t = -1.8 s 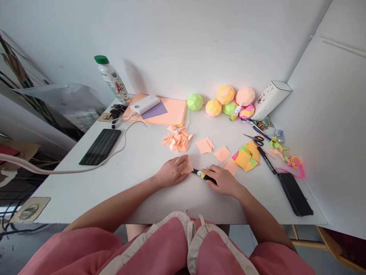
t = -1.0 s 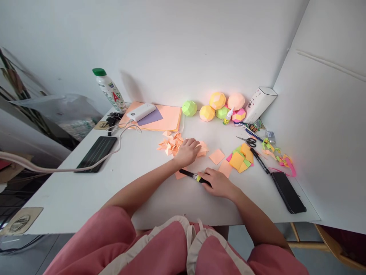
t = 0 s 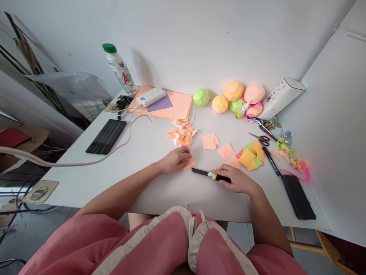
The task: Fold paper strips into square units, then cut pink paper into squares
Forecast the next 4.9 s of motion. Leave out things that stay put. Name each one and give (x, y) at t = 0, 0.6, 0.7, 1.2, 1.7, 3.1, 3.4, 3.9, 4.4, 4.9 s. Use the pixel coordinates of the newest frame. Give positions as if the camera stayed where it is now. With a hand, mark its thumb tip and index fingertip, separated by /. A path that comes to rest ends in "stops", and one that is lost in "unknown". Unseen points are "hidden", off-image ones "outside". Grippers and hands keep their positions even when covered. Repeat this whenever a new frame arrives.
black and yellow utility knife: (212, 175) (212, 175) (212, 175) (212, 175) (212, 175) (207, 176) (209, 175) (209, 174) (208, 172) (207, 169)
left hand: (187, 160)/(192, 161) (187, 162)/(193, 160) (187, 162)/(193, 160) (188, 166)/(193, 160) (188, 163)/(192, 161) (196, 191)/(197, 162) (196, 191)/(197, 162) unknown
right hand: (221, 180)/(211, 172) (221, 180)/(211, 172) (221, 180)/(211, 172) (221, 180)/(211, 172) (220, 180)/(211, 172) (212, 182)/(206, 171) (215, 182)/(209, 171) (214, 179)/(208, 169) (213, 178)/(208, 167) (212, 176)/(208, 165)

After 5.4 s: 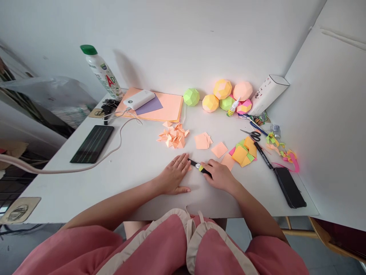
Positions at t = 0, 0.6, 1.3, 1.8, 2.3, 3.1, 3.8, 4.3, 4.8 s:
black and yellow utility knife: (200, 167) (200, 167) (200, 167) (201, 169) (201, 171) (200, 171) (200, 171) (206, 169) (206, 177)
folded pink paper piece: (188, 166) (188, 166) (189, 166) (188, 167) (186, 168) (182, 170) (185, 166) stops
pink paper square: hidden hidden hidden hidden (187, 165) (198, 149) (196, 147) stops
left hand: (192, 192)/(191, 162) (192, 192)/(191, 163) (192, 192)/(191, 163) (192, 188)/(190, 161) (186, 168)/(190, 160) (199, 153)/(201, 143) (185, 169)/(181, 174) (186, 174)/(185, 167) (185, 176)/(188, 161)
right hand: (206, 174)/(202, 163) (205, 173)/(201, 163) (205, 173)/(201, 163) (207, 176)/(201, 165) (207, 177)/(200, 167) (208, 178)/(201, 168) (207, 178)/(201, 168) (214, 175)/(207, 166) (217, 181)/(206, 175)

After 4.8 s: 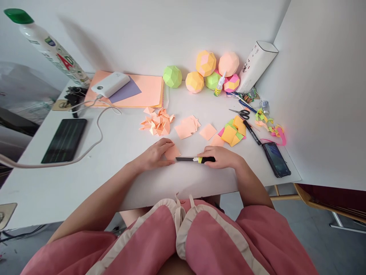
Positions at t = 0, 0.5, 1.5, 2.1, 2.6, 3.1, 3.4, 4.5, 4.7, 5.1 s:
left hand: (174, 161)/(176, 146) (174, 160)/(176, 147) (172, 157)/(175, 149) (173, 159)/(177, 148) (172, 157)/(177, 148) (172, 157)/(177, 151) (172, 157)/(173, 154) (171, 153)/(174, 153) stops

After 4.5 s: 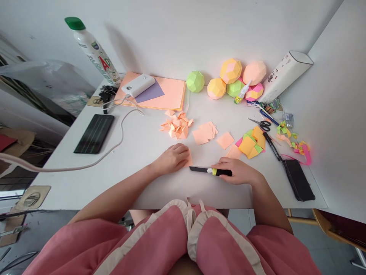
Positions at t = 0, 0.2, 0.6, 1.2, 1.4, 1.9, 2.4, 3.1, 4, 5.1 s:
left hand: (187, 158)/(190, 159) (186, 158)/(189, 158) (187, 160)/(189, 159) (186, 166)/(191, 157) (186, 166)/(192, 157) (187, 163)/(191, 156) (196, 175)/(193, 153) (196, 183)/(194, 154) stops
right hand: (222, 175)/(210, 168) (222, 176)/(210, 168) (222, 175)/(210, 168) (222, 175)/(210, 168) (222, 175)/(210, 168) (222, 175)/(210, 167) (221, 175)/(211, 166) (220, 175)/(211, 166) (215, 174)/(208, 164) (218, 170)/(210, 160)

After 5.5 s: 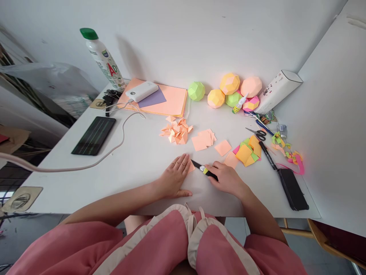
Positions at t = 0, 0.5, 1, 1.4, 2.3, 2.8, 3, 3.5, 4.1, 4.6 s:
folded pink paper piece: (190, 167) (190, 167) (190, 167) (190, 167) (190, 162) (202, 143) (202, 142) (200, 141) (200, 141) hidden
folded pink paper square: (223, 147) (223, 147) (223, 147) (223, 147) (223, 147) (223, 147) (223, 147) (226, 151) (227, 152) (195, 151)
right hand: (211, 176)/(206, 166) (211, 174)/(206, 163) (210, 173)/(205, 162) (210, 172)/(205, 161) (218, 177)/(208, 168) (219, 180)/(208, 171) stops

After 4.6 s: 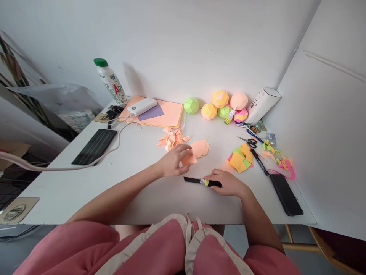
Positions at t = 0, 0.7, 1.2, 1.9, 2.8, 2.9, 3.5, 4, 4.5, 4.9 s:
black and yellow utility knife: (204, 182) (202, 182) (202, 181) (200, 180) (201, 182) (200, 182) (202, 179) (201, 175) (205, 181) (204, 184)
folded pink paper square: (189, 158) (175, 171) (175, 171) (178, 171) (183, 174) (182, 174) (181, 174) (182, 173) (179, 172) (179, 171)
left hand: (189, 165)/(193, 156) (174, 179)/(180, 167) (175, 178)/(180, 168) (185, 196)/(183, 168) (186, 203)/(186, 170) (186, 203)/(186, 170) (186, 203)/(185, 170) (186, 204)/(185, 170) (181, 180)/(182, 168) (180, 178)/(180, 173)
right hand: (214, 187)/(202, 179) (210, 187)/(200, 179) (210, 186)/(200, 177) (208, 186)/(199, 177) (208, 187)/(200, 179) (208, 188)/(199, 179) (208, 185)/(200, 176) (207, 181)/(201, 172) (214, 186)/(204, 178) (213, 189)/(203, 182)

